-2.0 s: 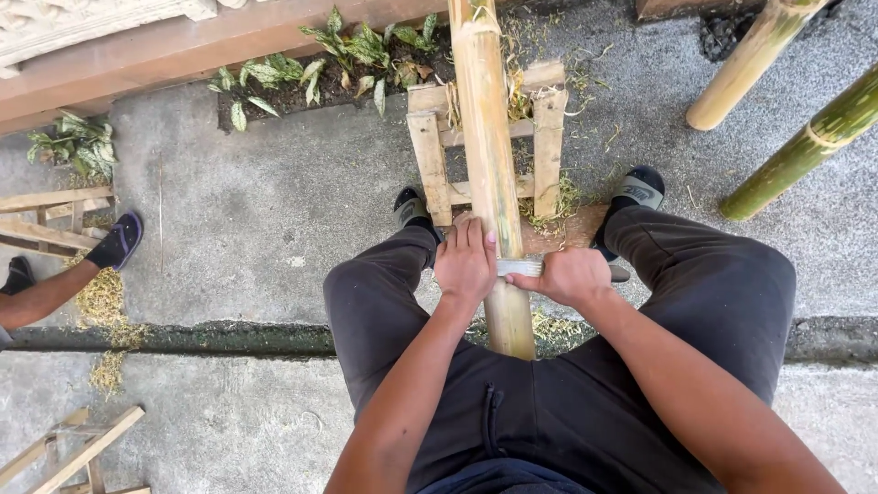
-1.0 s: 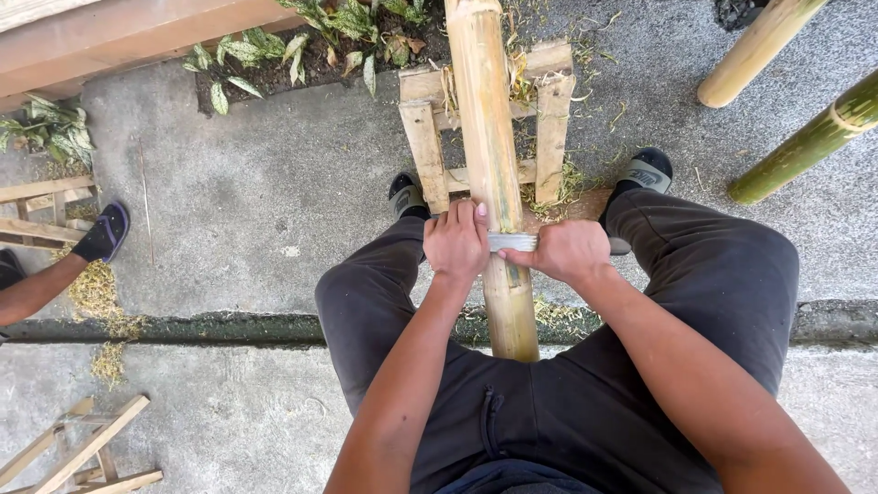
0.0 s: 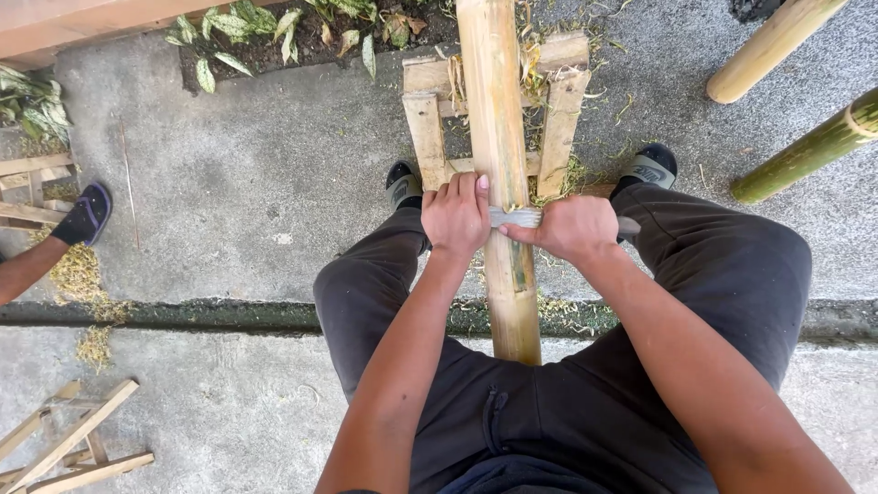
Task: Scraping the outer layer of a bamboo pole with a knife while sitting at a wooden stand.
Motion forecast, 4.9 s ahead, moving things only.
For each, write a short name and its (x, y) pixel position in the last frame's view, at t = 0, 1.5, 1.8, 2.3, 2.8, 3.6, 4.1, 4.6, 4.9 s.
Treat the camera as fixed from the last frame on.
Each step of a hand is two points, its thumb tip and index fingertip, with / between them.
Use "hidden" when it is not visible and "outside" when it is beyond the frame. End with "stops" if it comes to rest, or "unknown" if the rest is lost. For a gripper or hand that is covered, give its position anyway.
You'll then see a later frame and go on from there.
steel knife with dark handle: (534, 218) (520, 112) (517, 94) (517, 47) (521, 8) (533, 46) (532, 7) (520, 36) outside
pale, partly scraped bamboo pole: (498, 130) (498, 130) (498, 130) (498, 130) (498, 130) (508, 102) (509, 89) (515, 82) (511, 76)
left hand: (482, 181)/(474, 183) (466, 74)/(459, 91) (462, 53)/(455, 70) (456, 12)/(448, 24) outside/(449, 17) (527, 94)/(456, 74) (526, 93)/(456, 76) (530, 90)/(457, 72) (531, 88)/(457, 68)
right hand: (503, 235)/(560, 234) (488, 133)/(557, 132) (487, 114)/(554, 108) (483, 69)/(551, 65) (486, 22)/outside (507, 61)/(573, 63) (503, 36)/(572, 40) (495, 42)/(567, 40) (537, 17)/(575, 60)

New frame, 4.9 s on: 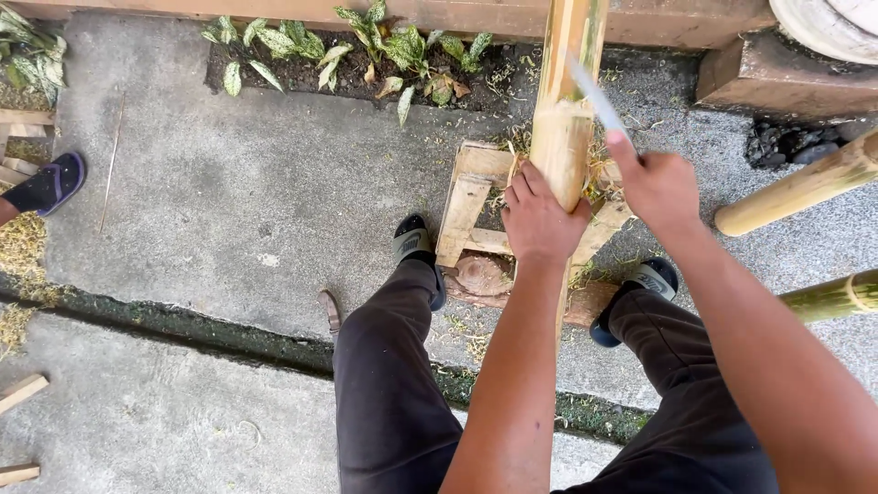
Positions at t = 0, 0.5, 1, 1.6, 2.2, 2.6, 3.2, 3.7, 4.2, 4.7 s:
steel knife with dark handle: (613, 126) (663, 244) (667, 238) (602, 318) (558, 428) (556, 412) (561, 381) (565, 354) (574, 289) (576, 226)
pale, partly scraped bamboo pole: (560, 176) (530, 193) (509, 204) (524, 252) (540, 244) stops
left hand: (585, 202)/(518, 162) (576, 192)/(552, 145) (548, 222)/(545, 186) (537, 450)/(540, 417) (498, 408)/(497, 396) (517, 369)/(504, 366) (517, 337)/(505, 336) (523, 309)/(507, 308) (527, 240)/(514, 243) (527, 179)/(513, 191)
right hand: (611, 144)/(632, 188) (643, 239)/(644, 258) (650, 225)/(642, 241) (580, 329)/(614, 336) (533, 436)/(582, 429) (530, 427)/(580, 426) (530, 397)/(581, 396) (534, 366)/(588, 378) (538, 300)/(594, 308) (537, 237)/(600, 253)

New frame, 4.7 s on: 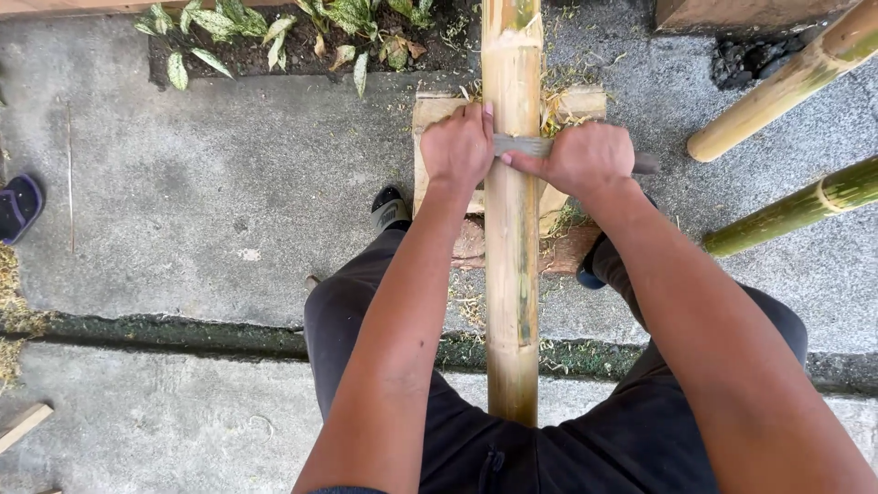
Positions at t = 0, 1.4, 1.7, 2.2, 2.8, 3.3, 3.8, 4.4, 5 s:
steel knife with dark handle: (543, 147) (541, 128) (543, 149) (540, 154) (544, 126) (646, 218) (673, 212) (564, 325) (547, 392)
pale, partly scraped bamboo pole: (513, 178) (513, 178) (513, 178) (513, 178) (513, 178) (513, 178) (492, 198) (497, 211) (501, 212)
left hand: (487, 106)/(475, 123) (487, 87)/(475, 110) (488, 105)/(475, 123) (489, 107)/(476, 122) (492, 78)/(476, 76) (558, 316)/(542, 307) (525, 276)/(465, 241) (510, 304)/(466, 272) (508, 369)/(500, 357)
right hand: (505, 162)/(570, 170) (502, 149)/(569, 157) (505, 164)/(570, 173) (508, 163)/(575, 176) (513, 139)/(569, 161) (626, 200)/(629, 224) (649, 197)/(657, 205) (558, 354)/(566, 347) (518, 403)/(560, 387)

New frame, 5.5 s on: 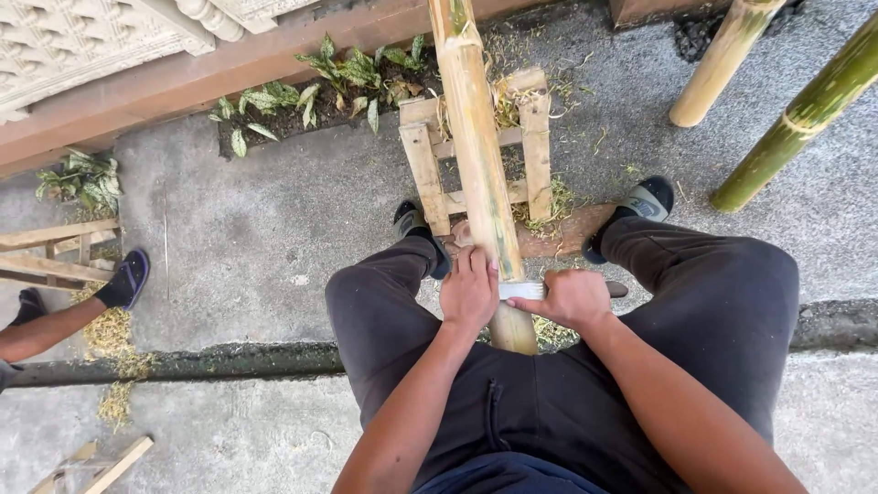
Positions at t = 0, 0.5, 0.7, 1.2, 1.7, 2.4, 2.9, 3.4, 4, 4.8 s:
left hand: (493, 265)/(481, 254) (491, 262)/(478, 253) (490, 260)/(477, 252) (489, 257)/(478, 244) (490, 256)/(476, 244) (489, 258)/(479, 246) (488, 253)/(467, 231) stops
right hand: (511, 306)/(557, 298) (509, 301)/(553, 294) (509, 300)/(553, 291) (508, 295)/(552, 290) (507, 296)/(551, 291) (504, 295)/(548, 291) (504, 295)/(550, 292) (500, 297)/(545, 296) stops

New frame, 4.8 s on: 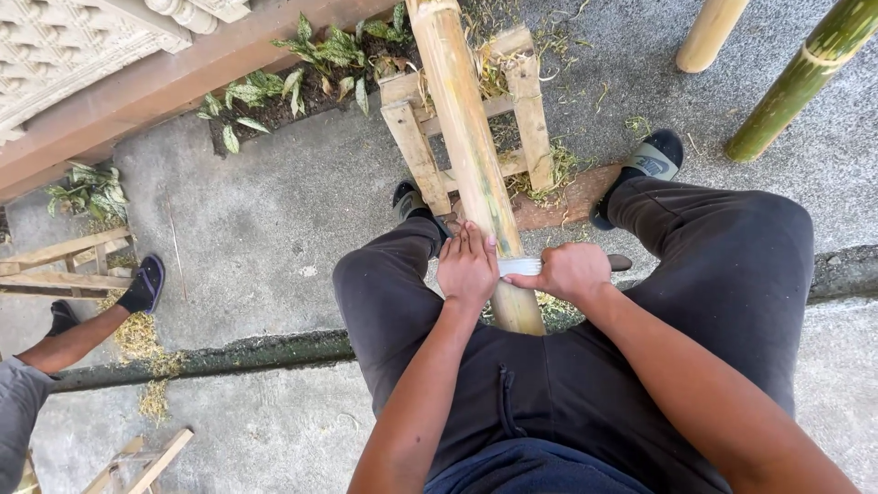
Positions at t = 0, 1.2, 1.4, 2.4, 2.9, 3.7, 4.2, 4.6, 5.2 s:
steel knife with dark handle: (534, 266) (531, 261) (533, 263) (524, 250) (537, 264) (532, 256) (536, 269) stops
left hand: (489, 238)/(469, 223) (489, 229)/(471, 220) (489, 237)/(471, 224) (480, 222)/(470, 223) (491, 238)/(465, 223) (490, 227)/(473, 230) (493, 238)/(468, 226) stops

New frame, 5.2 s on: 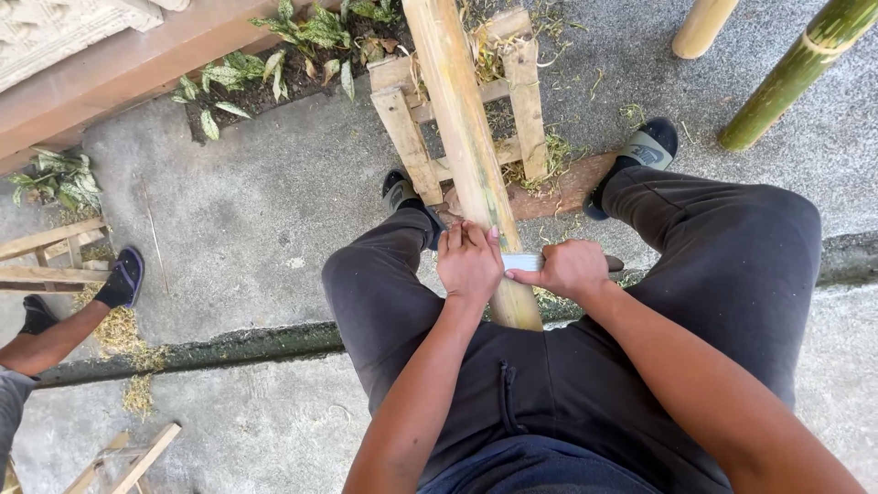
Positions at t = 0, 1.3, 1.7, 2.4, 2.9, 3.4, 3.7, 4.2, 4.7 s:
left hand: (494, 229)/(469, 223) (492, 222)/(472, 224) (494, 217)/(466, 214) (499, 223)/(478, 230) (500, 223)/(469, 226) (500, 226)/(475, 229) (498, 219)/(474, 223) (497, 235)/(478, 239) (491, 219)/(475, 233)

